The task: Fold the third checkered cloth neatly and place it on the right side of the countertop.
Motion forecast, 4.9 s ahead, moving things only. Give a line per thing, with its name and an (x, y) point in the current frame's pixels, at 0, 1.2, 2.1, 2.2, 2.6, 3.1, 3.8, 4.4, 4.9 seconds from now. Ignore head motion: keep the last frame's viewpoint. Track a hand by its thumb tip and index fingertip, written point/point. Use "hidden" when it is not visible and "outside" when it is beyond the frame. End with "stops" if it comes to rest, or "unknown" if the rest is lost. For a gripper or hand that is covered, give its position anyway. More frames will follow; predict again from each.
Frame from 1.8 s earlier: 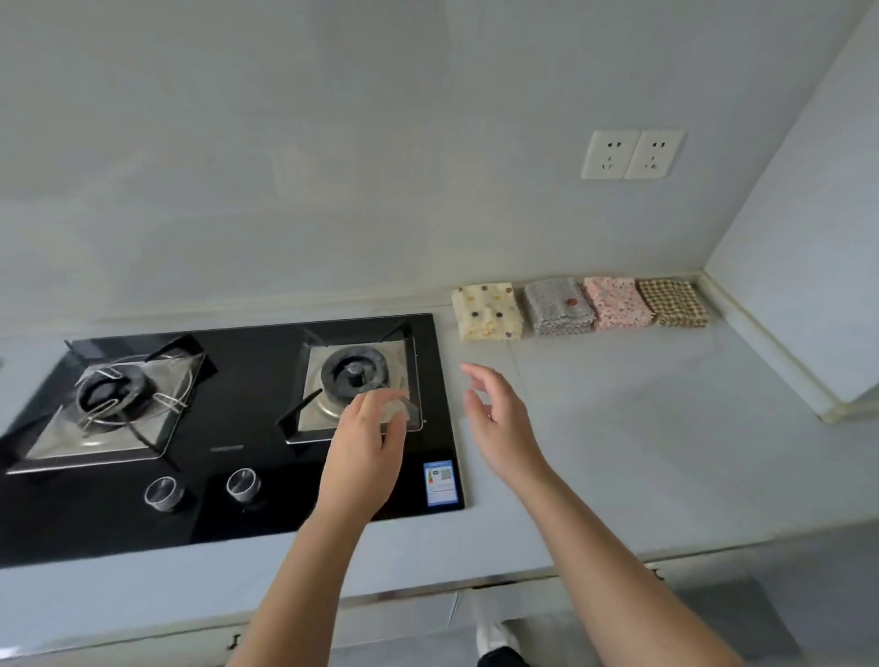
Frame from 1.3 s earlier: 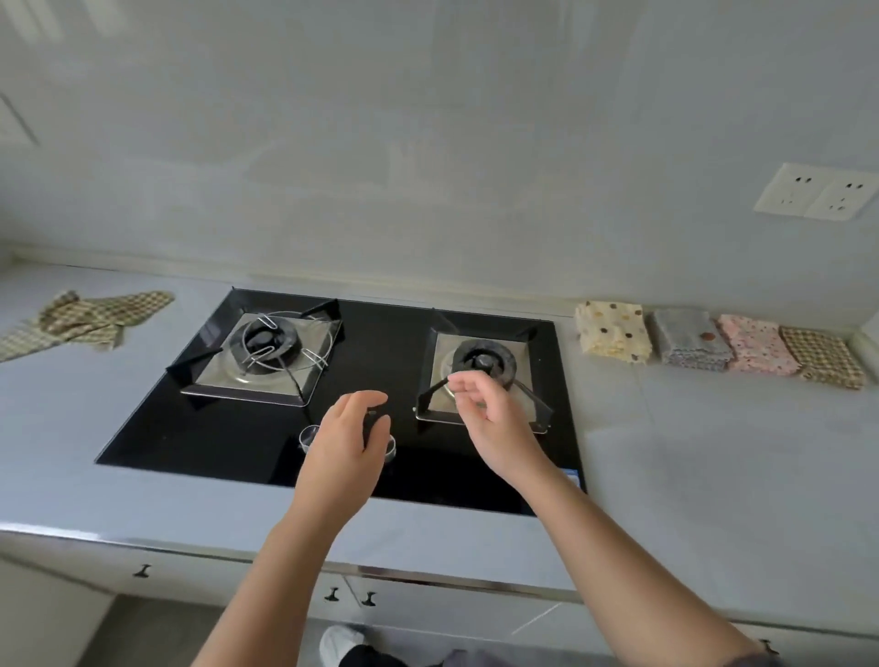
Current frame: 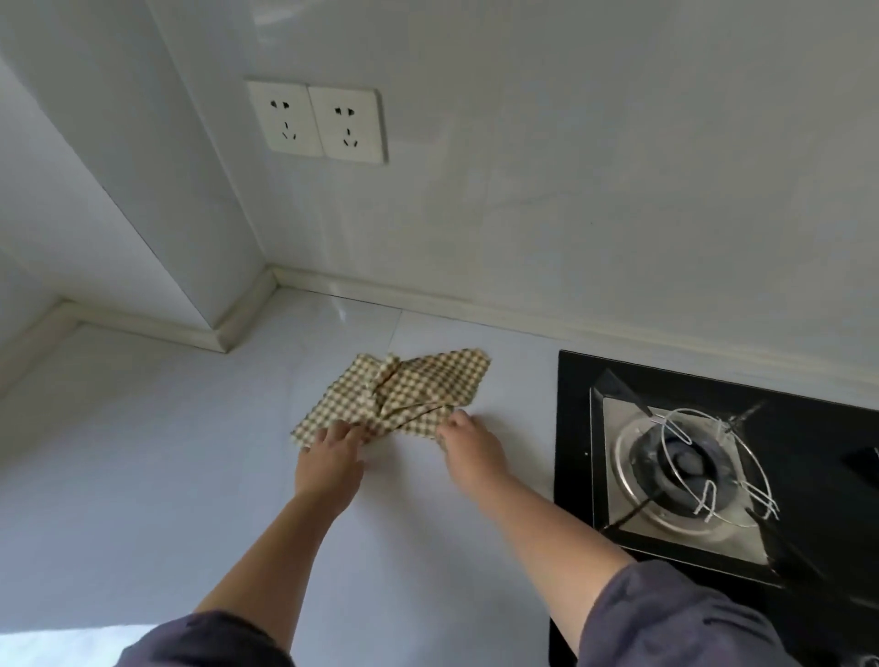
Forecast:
beige checkered cloth: (364, 407) (274, 567) (257, 600) (232, 592) (308, 586) (266, 584) (283, 644) outside hidden
left hand: (353, 458)/(357, 428) (367, 388)/(368, 408) (299, 420)/(286, 414) (292, 419)/(287, 412) (332, 415)/(344, 427) (254, 410)/(281, 418) (361, 424)/(355, 395) (409, 456)/(405, 449) (346, 432)/(342, 406)
right hand: (452, 443)/(443, 436) (361, 477)/(363, 437) (396, 424)/(408, 416) (420, 448)/(420, 426) (470, 409)/(440, 430) (497, 428)/(479, 410) (439, 422)/(410, 400) (440, 457)/(451, 453) (432, 428)/(443, 435)

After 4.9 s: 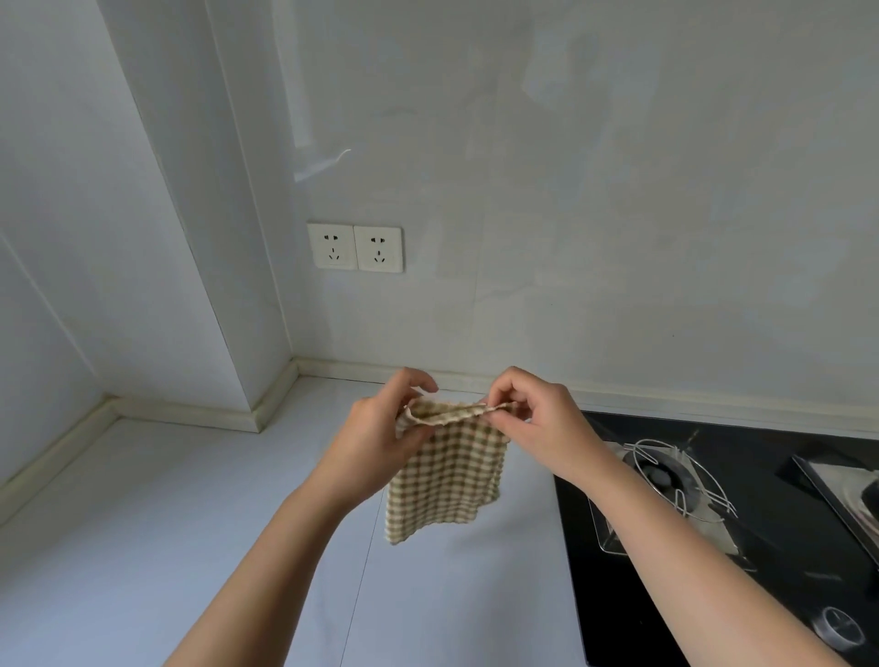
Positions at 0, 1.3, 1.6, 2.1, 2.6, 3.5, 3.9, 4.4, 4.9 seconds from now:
beige checkered cloth: (448, 465) (458, 469) (435, 457) (433, 427) (433, 466) (438, 446) (451, 463) (459, 459) (469, 463)
left hand: (428, 423)/(434, 396) (406, 447)/(391, 438) (402, 421)/(392, 406) (390, 368)/(407, 370) (407, 421)/(417, 430) (420, 442)/(428, 439) (415, 450)/(408, 439) (419, 452)/(413, 444) (441, 460)/(432, 449)
right hand: (484, 416)/(495, 412) (470, 409)/(472, 418) (467, 402)/(474, 405) (469, 375)/(453, 372) (455, 439)/(446, 437) (478, 425)/(469, 401) (461, 434)/(459, 439) (473, 431)/(473, 440) (481, 438)/(480, 445)

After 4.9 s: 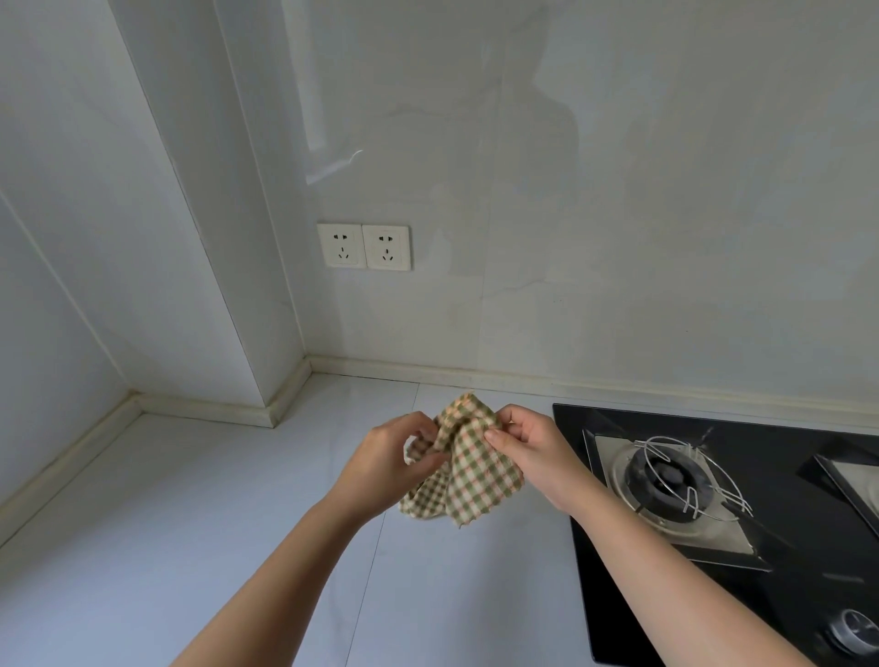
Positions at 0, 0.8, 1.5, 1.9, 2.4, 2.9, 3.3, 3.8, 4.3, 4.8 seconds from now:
beige checkered cloth: (472, 457) (445, 470) (458, 457) (470, 445) (463, 436) (469, 433) (488, 435) (532, 433) (810, 503) outside
left hand: (444, 454)/(436, 443) (413, 436)/(423, 434) (412, 429)/(423, 426) (443, 430)/(426, 442) (440, 423)/(432, 428) (449, 434)/(453, 417) (455, 440)/(454, 420) (504, 416)/(500, 421) (760, 446)/(767, 487) outside
right hand: (484, 432)/(483, 439) (474, 463)/(466, 444) (491, 426)/(490, 419) (473, 412)/(470, 415) (474, 420)/(473, 406) (491, 415)/(491, 410) (502, 411)/(497, 407) (549, 392)/(542, 389) (850, 461)/(830, 477) outside

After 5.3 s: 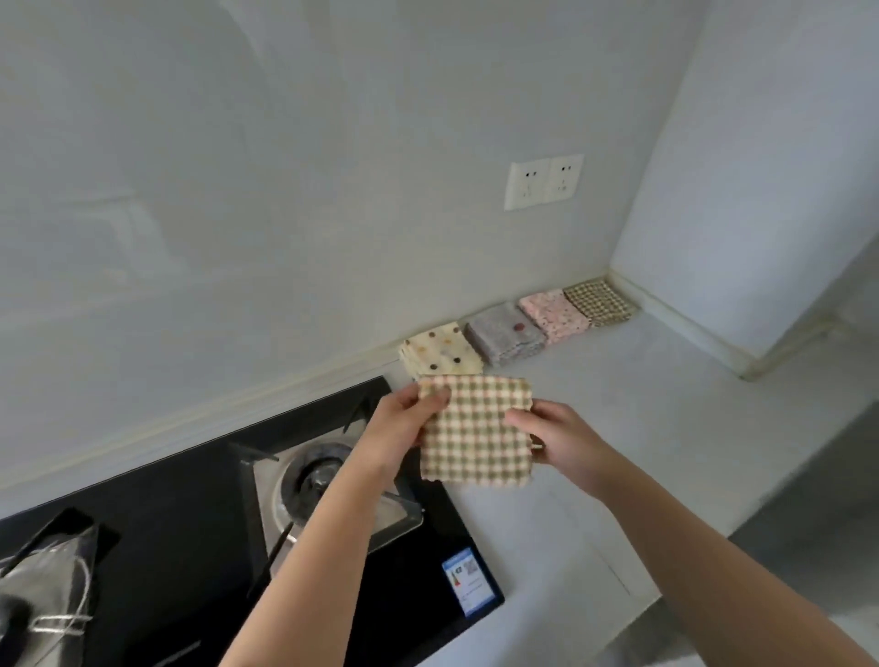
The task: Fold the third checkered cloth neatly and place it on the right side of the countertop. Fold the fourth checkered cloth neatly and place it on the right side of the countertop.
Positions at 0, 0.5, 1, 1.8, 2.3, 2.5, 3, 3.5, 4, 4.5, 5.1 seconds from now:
beige checkered cloth: (475, 429) (599, 350) (603, 297) (587, 302) (598, 297) (598, 297) (598, 297) hidden hidden hidden hidden
left hand: (450, 397)/(456, 400) (575, 344)/(575, 350) (584, 294)/(583, 299) (597, 304)/(584, 288) (566, 338)/(554, 316) (525, 413)/(508, 380) (310, 658)/(291, 609) outside outside outside outside
right hand: (505, 417)/(494, 414) (622, 327)/(614, 346) (621, 285)/(625, 291) (598, 285)/(598, 291) (586, 325)/(583, 308) (560, 373)/(550, 354) (377, 551)/(361, 515) (22, 643)/(9, 614) outside outside outside

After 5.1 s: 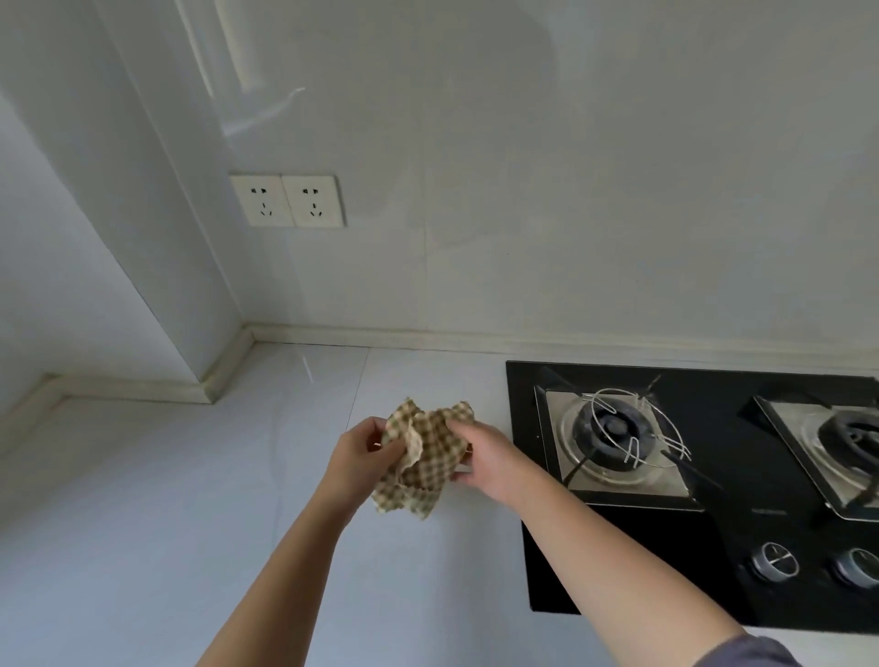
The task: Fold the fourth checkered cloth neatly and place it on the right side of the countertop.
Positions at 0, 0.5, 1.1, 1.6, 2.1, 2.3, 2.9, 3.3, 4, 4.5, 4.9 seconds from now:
beige checkered cloth: (419, 454) (430, 473) (454, 444) (436, 484) (434, 469) (435, 430) (430, 397) (484, 408) (474, 416) (442, 410) (431, 418)
left hand: (399, 446)/(401, 444) (409, 400)/(394, 391) (410, 453)/(405, 449) (370, 449)/(385, 460) (355, 439)/(363, 450) (348, 405)/(363, 407) (338, 417)/(362, 388) (456, 385)/(454, 388) (455, 366)/(454, 347) (454, 364)/(445, 353) (451, 365)/(443, 356)
right hand: (443, 422)/(433, 425) (441, 428)/(434, 430) (473, 392)/(453, 405) (487, 452)/(474, 459) (499, 440)/(490, 450) (505, 403)/(491, 400) (493, 369)/(481, 361) (488, 379)/(486, 365) (499, 361)/(505, 351) (488, 365)/(472, 353) (475, 366)/(467, 357)

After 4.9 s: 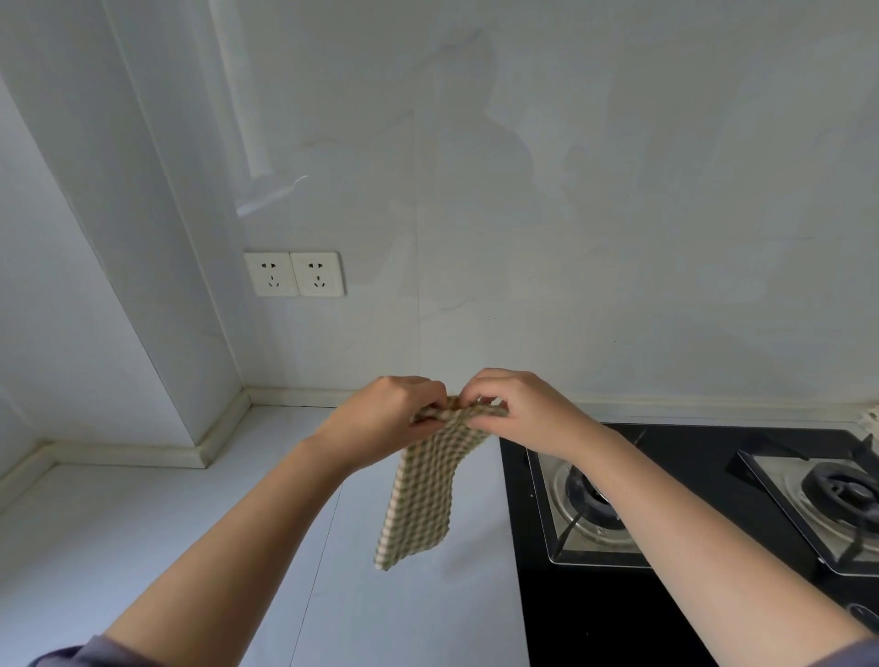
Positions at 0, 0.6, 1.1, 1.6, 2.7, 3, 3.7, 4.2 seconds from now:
beige checkered cloth: (426, 474) (450, 450) (446, 431) (454, 462) (463, 458) (474, 462) (443, 464) (439, 440)
left hand: (444, 420)/(436, 412) (420, 411)/(409, 399) (408, 358)/(424, 368) (421, 408)/(404, 419) (436, 429)/(431, 415) (437, 452)/(430, 450) (420, 445)/(408, 435) (412, 429)/(420, 405)
right hand: (466, 421)/(458, 413) (477, 406)/(487, 409) (468, 418)/(456, 420) (473, 422)/(473, 422) (480, 425)/(473, 418) (489, 432)/(482, 419) (489, 449)/(483, 444) (474, 422)/(484, 417)

